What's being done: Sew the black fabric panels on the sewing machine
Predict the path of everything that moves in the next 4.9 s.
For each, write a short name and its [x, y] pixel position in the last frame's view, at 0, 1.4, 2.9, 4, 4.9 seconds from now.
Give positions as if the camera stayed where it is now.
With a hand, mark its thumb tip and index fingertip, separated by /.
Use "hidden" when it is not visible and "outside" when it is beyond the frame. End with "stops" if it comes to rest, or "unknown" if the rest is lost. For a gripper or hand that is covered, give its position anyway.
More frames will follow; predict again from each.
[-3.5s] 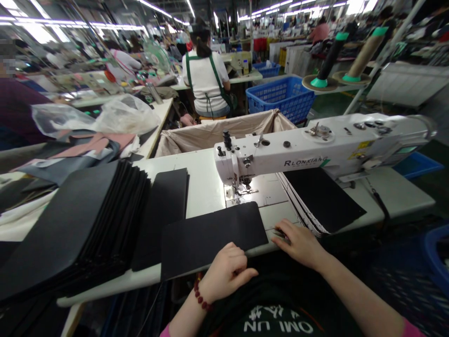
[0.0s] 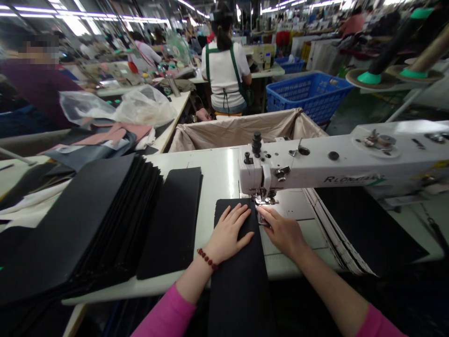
black fabric panel: [239, 267] [242, 266] [237, 206] [231, 179] [231, 177]
left hand: [252, 233]/[254, 212] [250, 231]/[254, 213] [245, 226]/[251, 213] [241, 220]/[246, 207] [243, 220]/[245, 202]

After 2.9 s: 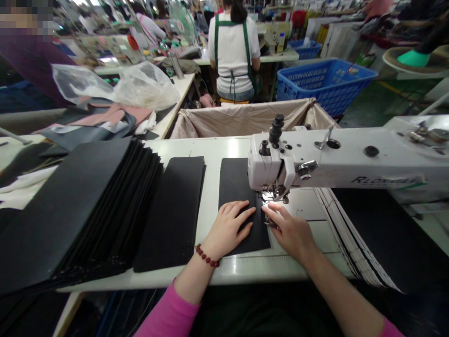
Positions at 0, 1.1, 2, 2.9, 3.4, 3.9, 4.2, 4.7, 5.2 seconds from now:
black fabric panel: [241, 201] [237, 172] [236, 169] [237, 167] [232, 207] [220, 292] [234, 253] stops
metal thread snips: [271, 224] [271, 223] [270, 223] [272, 223] [273, 222] [271, 267] [318, 297] [315, 300] [297, 289]
left hand: [250, 224]/[258, 210] [246, 217]/[252, 203] [248, 216]/[252, 198] [248, 215]/[245, 192] [256, 294]/[254, 247] outside [196, 270]/[214, 247] [287, 291]/[288, 293] [290, 300]/[292, 303]
right hand: [274, 224]/[264, 208] [276, 224]/[265, 208] [276, 224]/[265, 208] [277, 224]/[266, 209] [278, 227]/[267, 213] [275, 268]/[262, 246] [310, 294]/[297, 275] [317, 308]/[314, 310] [299, 295]/[300, 299]

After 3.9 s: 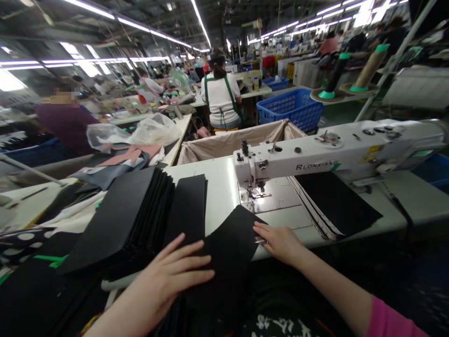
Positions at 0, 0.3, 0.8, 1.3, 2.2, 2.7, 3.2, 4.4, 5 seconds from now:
black fabric panel: [224, 257] [232, 233] [233, 232] [233, 232] [253, 255] [180, 231] [117, 210] stops
black fabric panel: [337, 201] [337, 201] [337, 201] [337, 201] [337, 201] [337, 201] [337, 201] [246, 254] [247, 249]
metal thread snips: [261, 242] [291, 250] [294, 258] [282, 255] [331, 216] [346, 230] [355, 241] [259, 212] [258, 213]
left hand: [175, 279]/[212, 275] [207, 245]/[218, 229] [273, 254]/[274, 256] [274, 257]/[276, 260] [199, 235]/[199, 241] unknown
right hand: [264, 241]/[253, 228] [285, 248]/[277, 241] [294, 261]/[295, 266] [283, 257]/[286, 262] [314, 218]/[316, 226] [330, 230]/[328, 211] [351, 247]/[342, 227] [263, 212]/[254, 201] [262, 212]/[252, 202]

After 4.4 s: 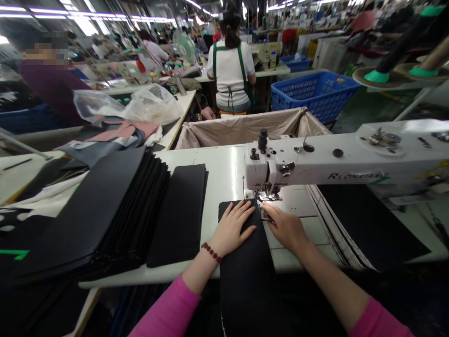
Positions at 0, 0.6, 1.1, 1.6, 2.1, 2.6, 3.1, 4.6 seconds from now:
black fabric panel: [247, 267] [248, 260] [247, 260] [245, 251] [245, 233] [242, 213] [240, 196] [235, 173]
left hand: [255, 227]/[258, 209] [256, 223]/[258, 206] [254, 221]/[257, 205] [250, 219]/[258, 211] [249, 220]/[257, 210] [248, 220]/[256, 210] [247, 219]/[255, 210] [250, 215]/[251, 198]

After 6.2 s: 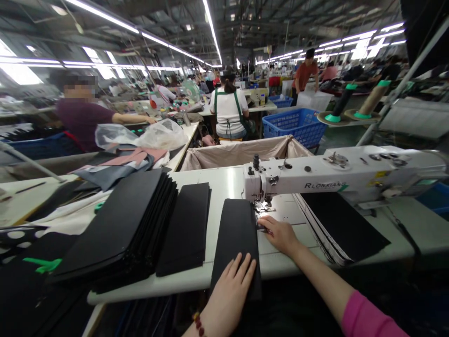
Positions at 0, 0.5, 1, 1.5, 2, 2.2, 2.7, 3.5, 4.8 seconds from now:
black fabric panel: [237, 245] [236, 249] [232, 255] [235, 254] stops
metal thread snips: [262, 228] [292, 266] [313, 278] [294, 274] [301, 270] [301, 273] [297, 271] stops
left hand: [244, 294]/[259, 264] [209, 301]/[225, 263] [283, 270]/[289, 266] [282, 271]/[284, 273] [287, 277]/[284, 272] [283, 269]/[287, 260] [283, 267]/[286, 260] [283, 266]/[287, 262] [283, 266]/[288, 263]
right hand: [268, 233]/[257, 222] [289, 266]/[278, 252] [306, 278]/[309, 280] [295, 279]/[299, 284] [299, 274]/[302, 279] stops

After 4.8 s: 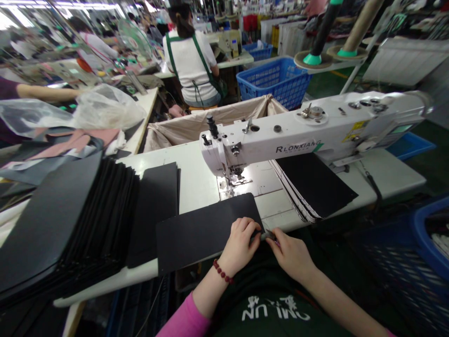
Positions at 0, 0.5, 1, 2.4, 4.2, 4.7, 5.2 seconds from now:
black fabric panel: [207, 232] [208, 232] [208, 233] [207, 234] [16, 230] stops
black fabric panel: [316, 183] [316, 183] [316, 183] [316, 183] [316, 183] [237, 236] [215, 259]
metal thread snips: [271, 236] [275, 235] [270, 237] [264, 238] hidden [218, 313] [271, 229]
left hand: [257, 235]/[261, 232] [261, 237]/[263, 233] [260, 234]/[262, 235] [182, 267]/[192, 248] [75, 264]/[52, 249] [242, 239]/[249, 220] [215, 229]/[219, 212]
right hand: [271, 240]/[273, 242] [274, 239]/[277, 242] [273, 241]/[273, 244] [263, 238]/[253, 230] unknown

